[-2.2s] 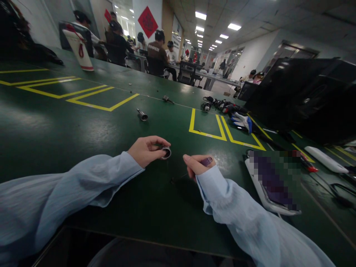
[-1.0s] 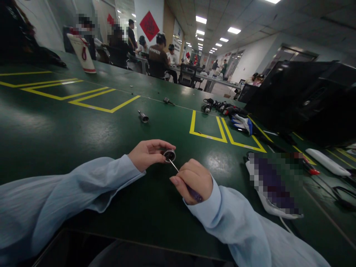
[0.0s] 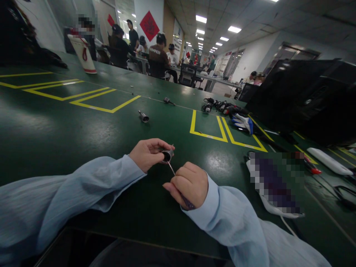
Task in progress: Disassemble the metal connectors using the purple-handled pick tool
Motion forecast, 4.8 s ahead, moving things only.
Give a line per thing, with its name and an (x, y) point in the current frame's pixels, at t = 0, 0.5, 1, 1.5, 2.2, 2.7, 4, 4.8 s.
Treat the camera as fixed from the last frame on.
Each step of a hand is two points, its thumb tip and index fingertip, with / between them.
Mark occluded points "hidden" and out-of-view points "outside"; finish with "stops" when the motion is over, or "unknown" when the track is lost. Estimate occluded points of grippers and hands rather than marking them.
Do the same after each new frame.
purple-handled pick tool: (182, 194) (182, 193) (183, 189) (210, 164) (202, 167) (201, 168) (195, 180) (190, 190)
cylindrical metal connector: (167, 155) (168, 156) (168, 156) (167, 157) (169, 167) (170, 167) (171, 160) (168, 161)
left hand: (169, 157)/(170, 150) (170, 158)/(170, 151) (170, 158)/(171, 150) (169, 159)/(171, 151) (171, 171)/(174, 161) (172, 172)/(175, 161) (173, 163)/(176, 152) (172, 160)/(176, 152)
right hand: (165, 185)/(175, 189) (164, 184)/(174, 188) (168, 180)/(175, 187) (191, 153)/(198, 178) (183, 156)/(189, 179) (183, 157)/(187, 179) (181, 171)/(184, 183) (174, 179)/(179, 189)

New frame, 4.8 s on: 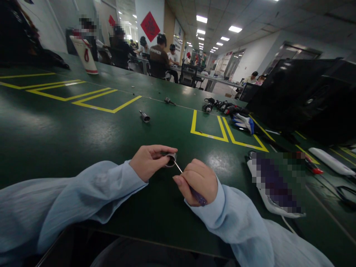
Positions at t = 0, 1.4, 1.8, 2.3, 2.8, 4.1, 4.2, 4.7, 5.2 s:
purple-handled pick tool: (192, 188) (188, 186) (185, 191) (186, 192) (186, 192) (182, 192) (182, 191) (184, 199) (178, 187)
cylindrical metal connector: (170, 159) (169, 158) (169, 157) (169, 159) (167, 158) (168, 159) (167, 158) (166, 155) (126, 113)
left hand: (174, 159)/(177, 151) (172, 160)/(174, 150) (171, 158)/(168, 150) (172, 159)/(172, 153) (170, 157)/(170, 153) (170, 158)/(170, 153) (169, 157)/(170, 153) (168, 157)/(168, 150) (129, 114)/(128, 106)
right hand: (176, 178)/(181, 187) (173, 176)/(178, 186) (169, 181)/(178, 188) (170, 182)/(178, 188) (171, 183)/(178, 190) (167, 180)/(175, 188) (167, 180)/(176, 188) (167, 192)/(175, 197) (165, 183)/(175, 188)

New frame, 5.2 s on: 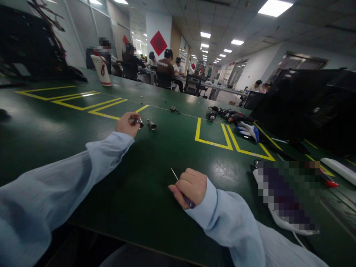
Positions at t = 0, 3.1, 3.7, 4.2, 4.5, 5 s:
purple-handled pick tool: (184, 193) (195, 161) (198, 138) (197, 133) (199, 133) (205, 142)
cylindrical metal connector: (137, 122) (144, 126) stops
cylindrical metal connector: (174, 109) (174, 109) (174, 109) (174, 109) (179, 109) (180, 138)
right hand: (172, 188)/(181, 194) (187, 160)/(185, 160) (193, 136)/(192, 136) (193, 131)/(191, 131) (195, 130)/(193, 130) (198, 136)/(198, 136)

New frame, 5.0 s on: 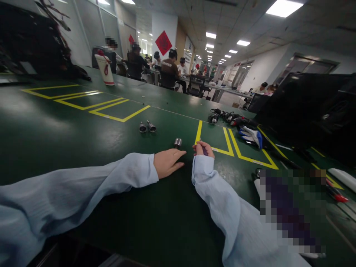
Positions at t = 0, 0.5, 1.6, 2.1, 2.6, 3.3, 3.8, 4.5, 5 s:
purple-handled pick tool: (204, 149) (200, 186) (207, 201) (205, 199) (202, 204) (206, 192) (205, 192) (201, 193) (199, 196)
cylindrical metal connector: (178, 143) (171, 149) (178, 172) (177, 174) (178, 174) (178, 172) (177, 168) (181, 168) (180, 168)
left hand: (182, 163)/(185, 153) (169, 140)/(168, 141) (188, 181)/(183, 176) (188, 181)/(181, 178) (188, 181)/(182, 178) (187, 179)/(183, 175) (182, 178)/(183, 168) (181, 175)/(189, 163) (182, 174)/(188, 163)
right hand: (196, 143)/(196, 143) (189, 178)/(187, 178) (196, 193)/(192, 199) (196, 193)/(191, 200) (193, 197)/(189, 204) (197, 185)/(192, 191) (197, 183)/(192, 189) (194, 188)/(190, 192) (192, 191)/(189, 195)

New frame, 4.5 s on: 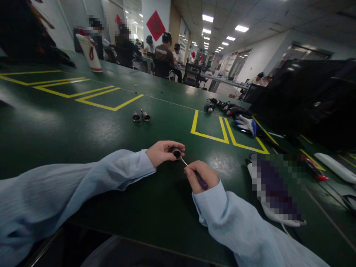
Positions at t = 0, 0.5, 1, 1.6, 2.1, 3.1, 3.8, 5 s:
purple-handled pick tool: (196, 175) (195, 178) (194, 178) (209, 159) (199, 129) (205, 166) (204, 166) (182, 171)
cylindrical metal connector: (176, 153) (175, 153) (174, 153) (174, 152) (174, 151) (163, 145) (165, 146) (168, 151)
small dark screw: hidden hidden hidden hidden hidden (178, 165) (184, 175) hidden
left hand: (176, 160)/(184, 148) (177, 159)/(184, 149) (176, 157)/(183, 148) (175, 154)/(183, 147) (174, 155)/(182, 147) (164, 151)/(167, 139) (168, 153)/(171, 140) (171, 154)/(176, 146)
right hand: (189, 171)/(186, 175) (187, 173)/(184, 178) (186, 174)/(183, 178) (203, 154)/(200, 157) (195, 129)/(194, 130) (196, 151)/(195, 171) (194, 149)/(201, 170) (171, 174)/(175, 178)

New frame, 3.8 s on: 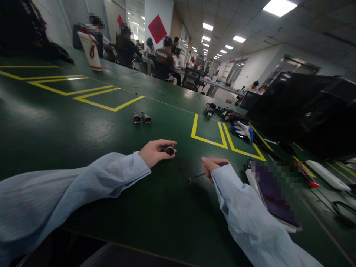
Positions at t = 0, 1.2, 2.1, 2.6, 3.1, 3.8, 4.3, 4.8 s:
purple-handled pick tool: (210, 172) (186, 177) (190, 183) (206, 177) (206, 175) (192, 179) (192, 184) (192, 184)
cylindrical metal connector: (169, 151) (172, 156) (172, 158) (172, 156) (172, 152) (176, 157) (174, 159) (173, 159)
left hand: (172, 157)/(175, 144) (175, 159)/(180, 151) (174, 159)/(179, 153) (174, 160)/(176, 151) (173, 157)/(173, 146) (177, 160)/(179, 150) (176, 158)/(180, 154) (174, 157)/(180, 154)
right hand: (199, 155)/(206, 176) (176, 179)/(179, 183) (183, 179)/(185, 188) (195, 165)/(197, 184) (196, 164)/(200, 185) (182, 177)/(182, 182) (181, 178)/(180, 184) (182, 179)/(182, 185)

